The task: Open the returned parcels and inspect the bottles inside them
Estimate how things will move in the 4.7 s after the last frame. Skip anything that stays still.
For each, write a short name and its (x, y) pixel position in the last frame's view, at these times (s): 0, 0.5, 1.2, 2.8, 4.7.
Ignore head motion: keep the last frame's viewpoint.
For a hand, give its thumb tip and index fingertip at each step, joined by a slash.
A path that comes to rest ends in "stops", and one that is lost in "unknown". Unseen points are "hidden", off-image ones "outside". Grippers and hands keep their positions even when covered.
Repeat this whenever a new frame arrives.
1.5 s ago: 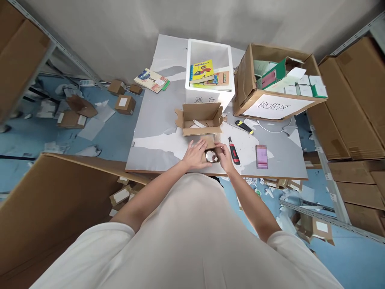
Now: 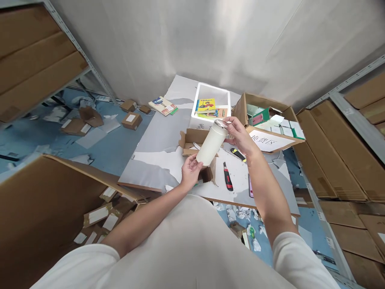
cream white bottle: (212, 144) (215, 143) (219, 148) (216, 165) hidden
left hand: (203, 162)/(197, 155) (204, 162)/(208, 159) (205, 165)/(207, 159) (204, 188)/(201, 168) (199, 183)/(197, 172)
right hand: (224, 128)/(223, 123) (226, 127)/(228, 122) (232, 133)/(230, 127) (232, 159)/(235, 153) (210, 164)/(204, 159)

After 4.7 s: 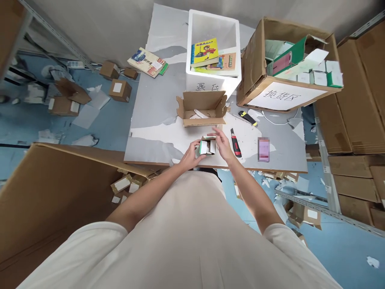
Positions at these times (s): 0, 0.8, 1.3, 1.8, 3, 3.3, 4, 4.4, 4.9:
green and white product box: (206, 147) (205, 149) (206, 150) (239, 133) (315, 52) stops
opened cardboard shipping box: (203, 108) (203, 108) (203, 108) (203, 108) (203, 108) (202, 111) (200, 131) stops
left hand: (205, 156)/(201, 145) (204, 157)/(203, 147) (191, 133)/(195, 120) (191, 132)/(193, 122) (191, 127)/(174, 110) (192, 128)/(184, 118) (185, 136)/(181, 130) (189, 149)/(182, 138) (192, 146)/(183, 136)
right hand: (216, 135)/(209, 128) (206, 163)/(205, 150) (207, 159)/(204, 149) (248, 146)/(258, 135) (254, 121)/(259, 115) (220, 130)/(222, 117) (214, 142)/(217, 131) (213, 151)/(219, 141) (211, 147)/(218, 138)

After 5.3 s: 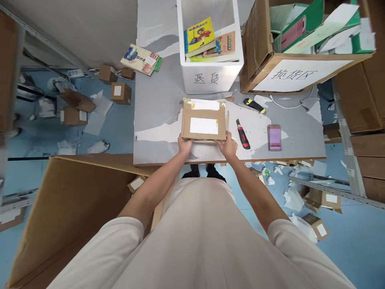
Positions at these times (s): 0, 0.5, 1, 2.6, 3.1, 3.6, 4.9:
opened cardboard shipping box: (204, 121) (209, 125) (205, 126) (298, 190) (297, 206) (300, 211) hidden
white paper slip: (195, 113) (195, 113) (195, 113) (195, 113) (195, 113) (195, 113) (215, 122)
right hand: (215, 140)/(225, 133) (225, 142)/(239, 126) (220, 139)/(227, 131) (304, 217)/(311, 200) (309, 247)/(301, 235) (294, 235)/(289, 229) (221, 115)/(221, 116)

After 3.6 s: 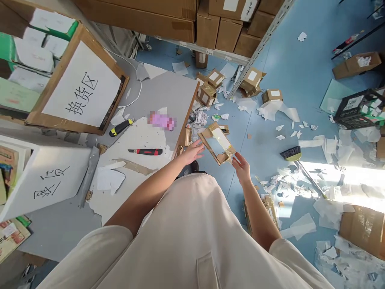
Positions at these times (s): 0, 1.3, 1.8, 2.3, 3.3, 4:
white paper slip: (110, 180) (113, 169) (108, 173) (118, 170) (134, 174) (211, 149)
narrow white paper strip: (114, 165) (114, 165) (102, 168) (104, 171) (120, 164) (193, 149)
brown packing tape strip: (136, 167) (136, 167) (127, 171) (102, 162) hidden hidden
left hand: (204, 146)/(203, 142) (114, 171)/(108, 169) (100, 167)/(103, 169) (105, 169)/(103, 172) (97, 166)/(96, 163) (188, 157)/(188, 147)
right hand: (233, 159)/(234, 153) (110, 170)/(113, 168) (103, 167)/(105, 152) (106, 161)/(107, 160) (140, 175)/(140, 172) (219, 156)/(220, 152)

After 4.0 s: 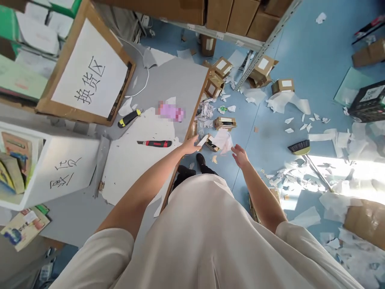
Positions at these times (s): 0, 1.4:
left hand: (200, 149)/(199, 138) outside
right hand: (231, 148)/(232, 145) outside

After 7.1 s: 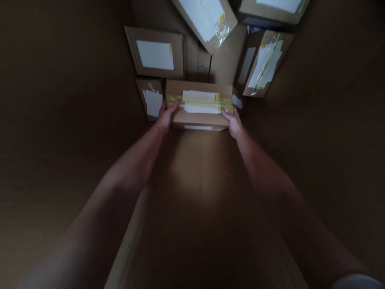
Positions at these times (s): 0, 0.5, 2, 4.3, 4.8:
long parcel with yellow tape: (200, 104) (225, 158) outside stops
small parcel with white label: (151, 99) (151, 99) (151, 99) (174, 112) (185, 143)

